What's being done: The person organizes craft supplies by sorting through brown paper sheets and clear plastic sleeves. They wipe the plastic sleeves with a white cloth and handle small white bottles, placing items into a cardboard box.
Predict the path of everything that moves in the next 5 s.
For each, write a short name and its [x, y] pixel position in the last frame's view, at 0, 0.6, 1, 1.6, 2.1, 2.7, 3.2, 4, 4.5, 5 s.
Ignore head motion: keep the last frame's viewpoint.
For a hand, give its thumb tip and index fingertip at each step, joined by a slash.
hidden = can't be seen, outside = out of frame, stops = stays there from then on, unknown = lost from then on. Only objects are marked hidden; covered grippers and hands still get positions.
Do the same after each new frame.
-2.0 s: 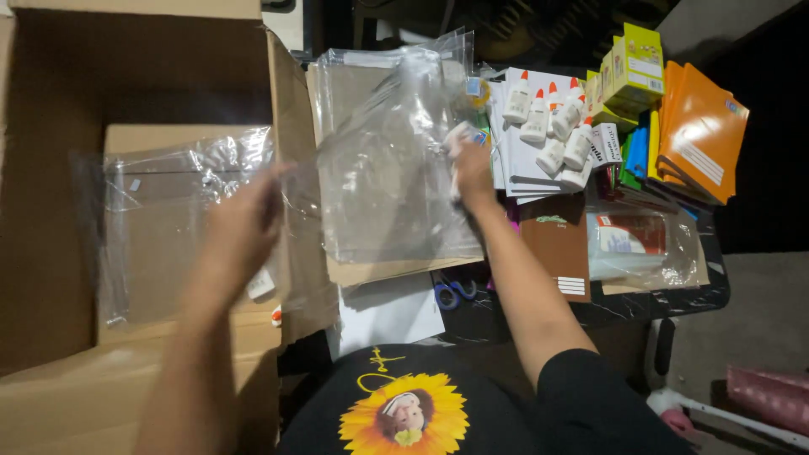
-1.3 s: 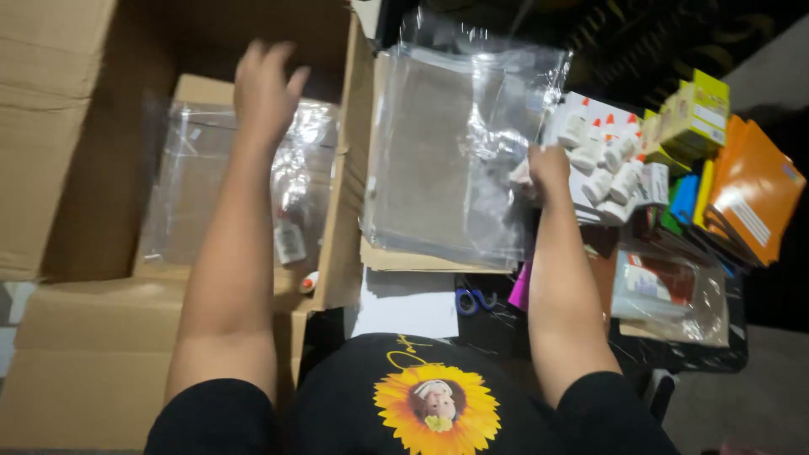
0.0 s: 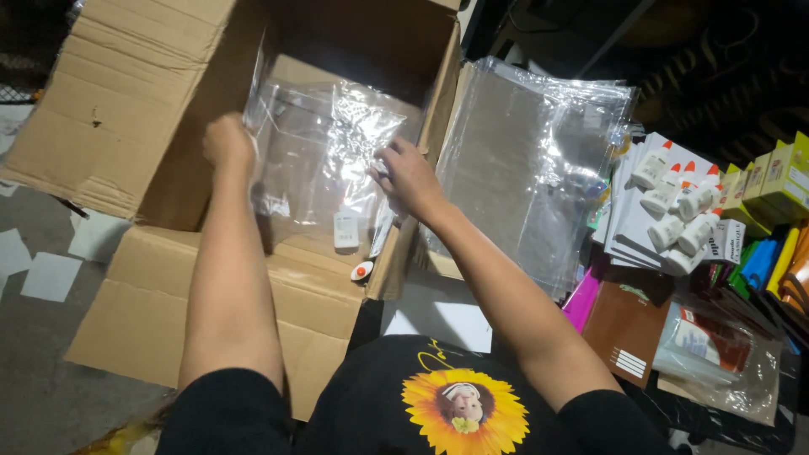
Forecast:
white cloth: [380, 168] [575, 108] [649, 247] [596, 222] [475, 227] [480, 223] [432, 196] [484, 180] [466, 191] [500, 194]
clear plastic sleeve: [326, 164] [426, 142] [586, 225] [494, 211] [467, 228] [467, 231] [474, 222] [494, 223] [496, 222] [501, 223]
left hand: [241, 129]/[242, 129] [432, 181]/[453, 158] [481, 311]/[513, 292] [380, 160]/[394, 147] [378, 186]/[383, 172] [384, 192]/[389, 172] [401, 217]/[390, 188] [395, 227]/[410, 190] [400, 225]/[413, 203] [408, 221]/[407, 213]
right hand: [369, 171]/[378, 160] [622, 56]/[557, 91] [670, 205]/[637, 196] [587, 199]/[592, 177] [465, 212]/[473, 197] [469, 202]/[475, 190] [421, 211]/[435, 185] [471, 211]/[474, 189] [454, 214]/[475, 193] [494, 216]/[500, 198]

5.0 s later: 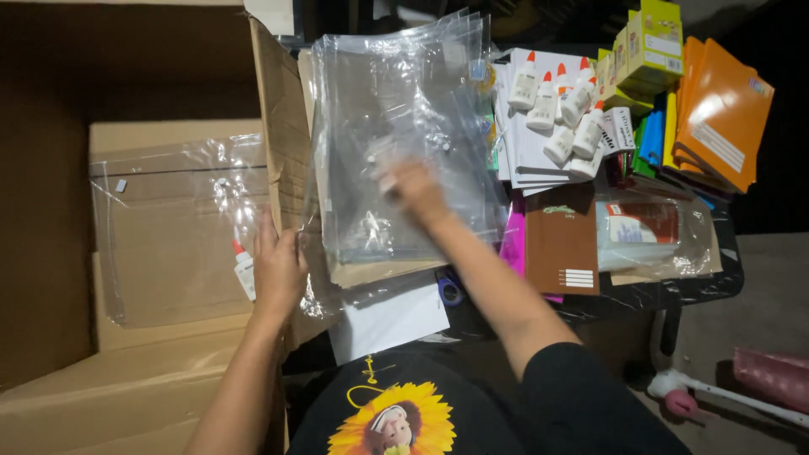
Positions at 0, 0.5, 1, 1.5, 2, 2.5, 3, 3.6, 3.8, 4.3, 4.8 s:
white cloth: [386, 164] [488, 106] [414, 125] [386, 151] [387, 124] [402, 114] [406, 156] [368, 225] [456, 191] [380, 213] [459, 201]
clear plastic sleeve: [394, 196] [408, 186] [411, 184] [408, 178] [412, 179] [412, 185] [408, 190] [413, 196] [409, 189] [425, 186] [420, 190]
left hand: [301, 239]/[297, 230] [331, 213]/[311, 166] [386, 264]/[370, 202] [387, 261]/[374, 205] [388, 261]/[376, 205] [389, 263]/[377, 206] [389, 262]/[375, 207] [350, 221]/[354, 213] [349, 215]/[347, 202] [346, 208]/[328, 198] [336, 205]/[329, 209]
right hand: [392, 188]/[387, 169] [479, 111]/[491, 101] [383, 173]/[385, 143] [369, 185]/[374, 150] [367, 132]/[377, 117] [381, 130]/[389, 104] [402, 170]/[417, 141] [378, 237]/[375, 209] [438, 207]/[447, 187] [373, 226]/[379, 200] [441, 217]/[446, 197]

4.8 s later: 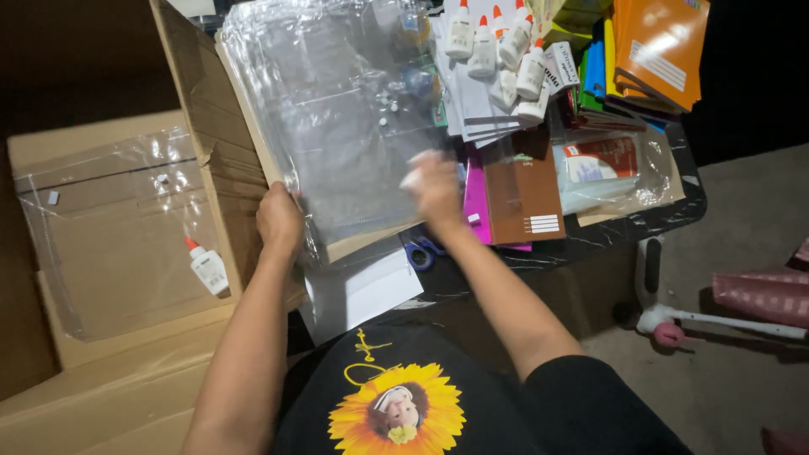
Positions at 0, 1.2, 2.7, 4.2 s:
white cloth: [421, 171] [346, 150] [381, 189] [357, 135]
clear plastic sleeve: [379, 164] [344, 172] [334, 172] [332, 160]
left hand: [294, 191]/[287, 196] [333, 258]/[339, 218] [333, 249]/[331, 228] [376, 264]/[373, 236]
right hand: [404, 189]/[407, 168] [348, 169]/[336, 145] [382, 207]/[378, 190] [359, 152]/[354, 135]

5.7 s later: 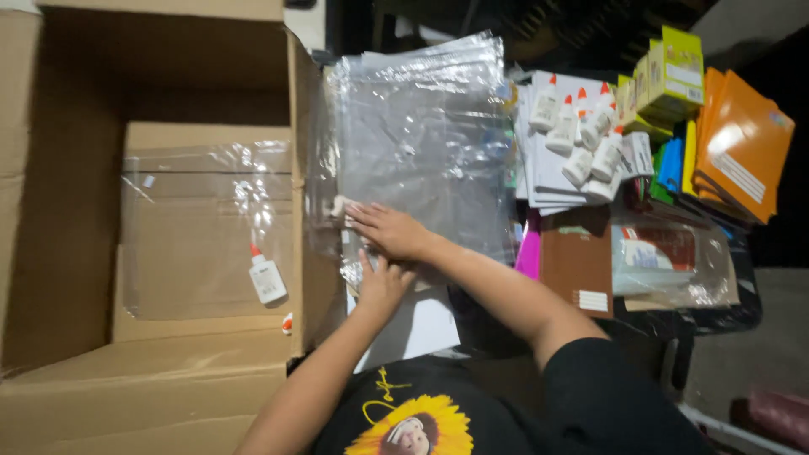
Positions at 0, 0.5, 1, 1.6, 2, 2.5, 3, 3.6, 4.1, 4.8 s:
white cloth: [344, 212] [338, 196] [346, 198] [386, 136] [452, 145] [432, 208] [583, 233] [531, 230] [423, 193] [420, 197]
clear plastic sleeve: [404, 190] [411, 187] [412, 185] [402, 185] [399, 184] [397, 187] [386, 217] [405, 171] [407, 194] [407, 194]
left hand: [400, 280]/[414, 262] [405, 284]/[414, 273] [403, 287]/[420, 271] [403, 286]/[425, 262] [397, 287]/[420, 259] [404, 275]/[413, 252] [419, 246]/[423, 233] [353, 134]/[344, 131] [157, 218]/[105, 219] [148, 252]/[138, 245]
right hand: [373, 230]/[357, 213] [348, 213]/[338, 187] [366, 219]/[354, 196] [391, 161]/[401, 136] [441, 170]/[453, 147] [442, 235]/[445, 217] [598, 225]/[594, 220] [541, 203]/[545, 189] [419, 199]/[420, 188] [417, 204]/[417, 193]

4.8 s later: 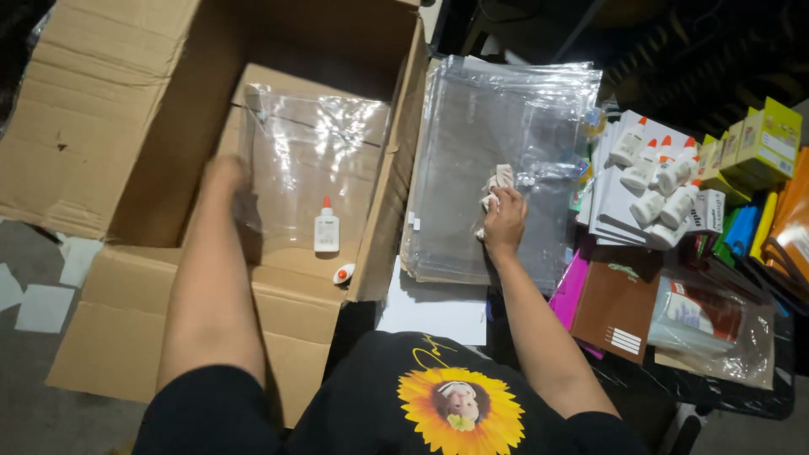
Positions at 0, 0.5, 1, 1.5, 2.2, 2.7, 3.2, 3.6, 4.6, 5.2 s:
white cloth: [497, 193] [499, 198] [656, 123] [561, 174] [422, 126] [490, 123] [560, 148] [462, 178] [509, 200] [456, 159]
clear plastic sleeve: [310, 171] [278, 92] [466, 109] [483, 194] [489, 193] [483, 196] [482, 203] [487, 212] [464, 216] [473, 216]
left hand: [238, 173]/[231, 164] [121, 44]/[137, 17] outside [406, 203]/[421, 164] [463, 211]/[451, 182] [461, 210]/[455, 175] [460, 212]/[454, 177] [454, 174]/[452, 171] [452, 149]/[444, 137] [448, 252]/[455, 196]
right hand: [491, 199]/[495, 189] [514, 186]/[515, 181] [706, 97]/[709, 75] [572, 173]/[575, 168] [442, 151]/[435, 135] [494, 153]/[495, 132] [551, 181]/[565, 159] [471, 207]/[470, 186] [506, 227]/[512, 205] [459, 193]/[465, 165]

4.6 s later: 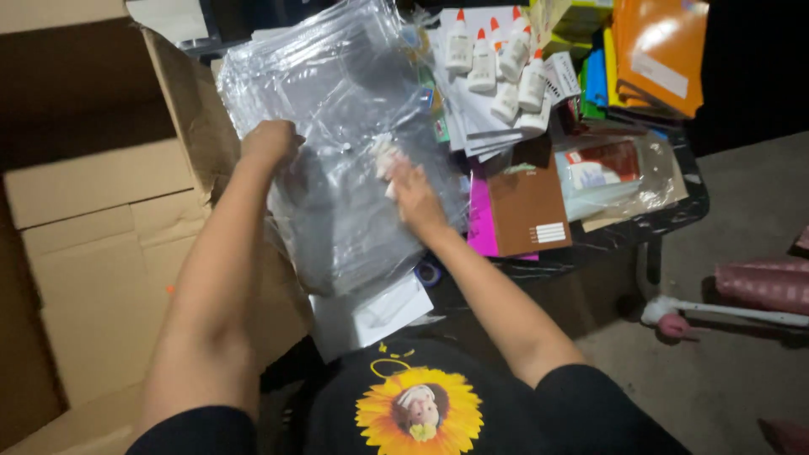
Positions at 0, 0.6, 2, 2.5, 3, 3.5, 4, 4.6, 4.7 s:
white cloth: [388, 162] [314, 148] [323, 141] [344, 191] [369, 157] [277, 183] [353, 174] [448, 152] [455, 142]
clear plastic sleeve: [354, 202] [363, 197] [359, 198] [362, 206] [354, 193] [368, 203] [355, 203] [362, 188] [366, 182]
left hand: [303, 140]/[289, 131] [358, 246]/[335, 186] [365, 243]/[335, 180] [327, 148]/[308, 114] [296, 104]/[285, 109] [278, 241]/[276, 203] [235, 231]/[234, 189] [256, 233]/[257, 198] [281, 220]/[279, 205]
right hand: [400, 190]/[393, 165] [337, 180]/[326, 149] [352, 159]/[340, 135] [359, 219]/[344, 196] [382, 183]/[374, 156] [302, 203]/[289, 186] [373, 207]/[360, 193] [463, 135]/[448, 137] [468, 127]/[451, 130]

